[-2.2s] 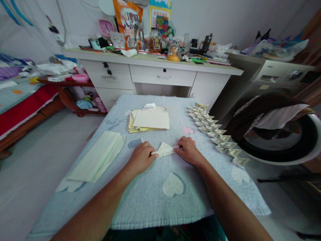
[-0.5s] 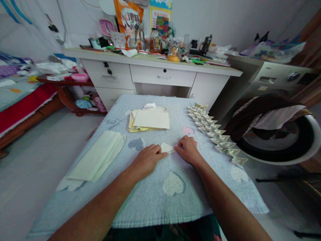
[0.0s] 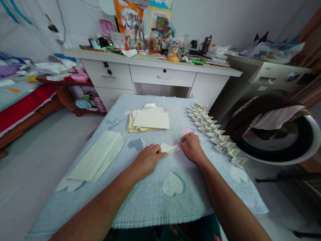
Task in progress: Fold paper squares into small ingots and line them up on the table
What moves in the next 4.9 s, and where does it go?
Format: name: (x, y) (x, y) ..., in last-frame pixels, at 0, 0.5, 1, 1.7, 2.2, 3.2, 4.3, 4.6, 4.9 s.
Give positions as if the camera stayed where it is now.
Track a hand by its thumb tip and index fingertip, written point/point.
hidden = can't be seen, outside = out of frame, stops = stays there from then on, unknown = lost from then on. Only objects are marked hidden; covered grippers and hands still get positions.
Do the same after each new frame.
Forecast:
left hand: (163, 158)/(168, 158) (162, 155)/(166, 157) (157, 153)/(157, 153) (154, 157)/(156, 155) (150, 158)/(154, 156) (163, 155)/(165, 150) (164, 150)/(167, 146) (164, 151)/(165, 144) (164, 149)/(164, 142)
right hand: (181, 143)/(181, 142) (169, 150)/(168, 152) (161, 153)/(167, 151) (163, 153)/(170, 149) (176, 149)/(182, 143) (171, 151)/(171, 149) (166, 148)/(166, 149) stops

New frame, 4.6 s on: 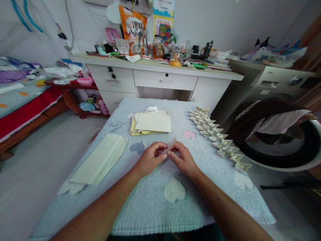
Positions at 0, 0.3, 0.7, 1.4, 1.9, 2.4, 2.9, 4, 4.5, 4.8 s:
folded cream paper ingot: (170, 147) (169, 147) (173, 150) (170, 154) (169, 159) (171, 153) (168, 157) (170, 157) (167, 160) (166, 157)
left hand: (166, 155)/(167, 148) (166, 153)/(166, 146) (168, 156)/(168, 146) (164, 146)/(167, 146) (165, 150)/(164, 149) (165, 150)/(165, 144) (164, 161)/(166, 140) (168, 164)/(170, 148) (165, 151)/(162, 145) (162, 150)/(160, 143)
right hand: (168, 152)/(169, 153) (170, 151)/(171, 152) (174, 151)/(174, 148) (173, 157)/(169, 154) (168, 157)/(167, 155) (172, 155)/(169, 155) (172, 156)/(169, 152) (175, 157)/(171, 152) (172, 159)/(168, 155) (172, 162)/(167, 150)

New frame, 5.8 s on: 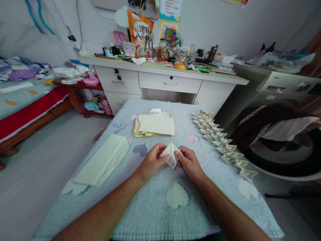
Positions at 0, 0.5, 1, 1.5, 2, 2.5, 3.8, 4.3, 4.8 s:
folded cream paper ingot: (171, 155) (169, 152) (166, 151) (167, 151) (166, 151) (165, 151) (163, 151) (165, 152) (167, 161)
left hand: (171, 155)/(170, 150) (171, 156)/(170, 151) (169, 156)/(169, 152) (171, 158)/(169, 149) (169, 158)/(167, 147) (171, 156)/(165, 144) (165, 153)/(162, 141) (164, 153)/(164, 144) (169, 156)/(170, 154)
right hand: (175, 152)/(176, 158) (173, 155)/(174, 147) (173, 159)/(168, 156) (174, 159)/(171, 158) (174, 161)/(170, 161) (174, 160)/(168, 161) (170, 160)/(166, 156) (173, 159)/(168, 156) (173, 158)/(172, 155)

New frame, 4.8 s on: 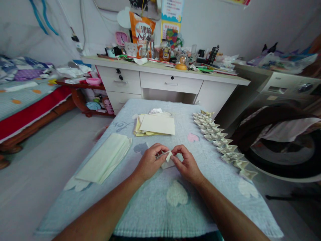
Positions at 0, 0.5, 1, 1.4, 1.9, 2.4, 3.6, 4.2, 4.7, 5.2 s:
left hand: (169, 155)/(170, 153) (169, 154)/(169, 155) (169, 154)/(169, 153) (167, 156)/(168, 154) (167, 149)/(168, 152) (170, 153)/(168, 154) (166, 159)/(168, 154) (169, 156)/(168, 155) (168, 156)/(168, 156) (165, 148)/(170, 155)
right hand: (173, 157)/(173, 154) (172, 159)/(173, 160) (171, 157)/(171, 160) (171, 159)/(171, 162) (169, 157)/(171, 162) (170, 158)/(172, 161) (168, 163)/(172, 161) (171, 158)/(172, 161) (173, 157)/(173, 156) (172, 155)/(174, 158)

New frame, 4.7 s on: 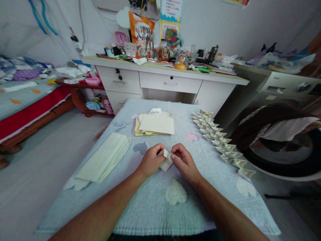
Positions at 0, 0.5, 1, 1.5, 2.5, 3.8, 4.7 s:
left hand: (168, 156)/(167, 155) (164, 148)/(169, 154) (169, 156)/(168, 157) (169, 155)/(170, 156) (169, 156)/(165, 157) (170, 157)/(168, 154) (164, 150)/(161, 152)
right hand: (172, 156)/(172, 155) (171, 155)/(173, 157) (171, 155)/(173, 153) (172, 154)/(174, 156) (173, 154)/(174, 158) (170, 157)/(172, 161) (170, 157)/(173, 162)

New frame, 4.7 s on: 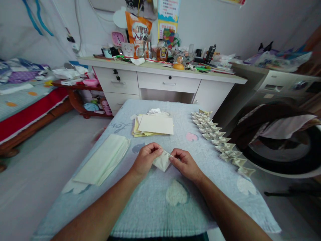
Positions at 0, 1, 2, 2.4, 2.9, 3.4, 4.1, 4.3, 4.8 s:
folded cream paper ingot: (162, 160) (164, 158) (163, 158) (164, 158) (169, 155) (170, 158) (167, 158) stops
left hand: (163, 150)/(161, 153) (165, 151)/(165, 153) (165, 151)/(164, 153) (164, 149)/(163, 151) (166, 158)/(167, 159) (171, 171)/(170, 173) (171, 170)/(171, 172) (171, 171)/(171, 173) (171, 167)/(171, 168)
right hand: (170, 157)/(172, 162) (171, 156)/(171, 156) (171, 155)/(172, 157) (170, 156)/(172, 158) (176, 153)/(174, 154) (180, 155)/(174, 153) (173, 159)/(165, 153) (173, 159)/(165, 152) (173, 158)/(169, 148)

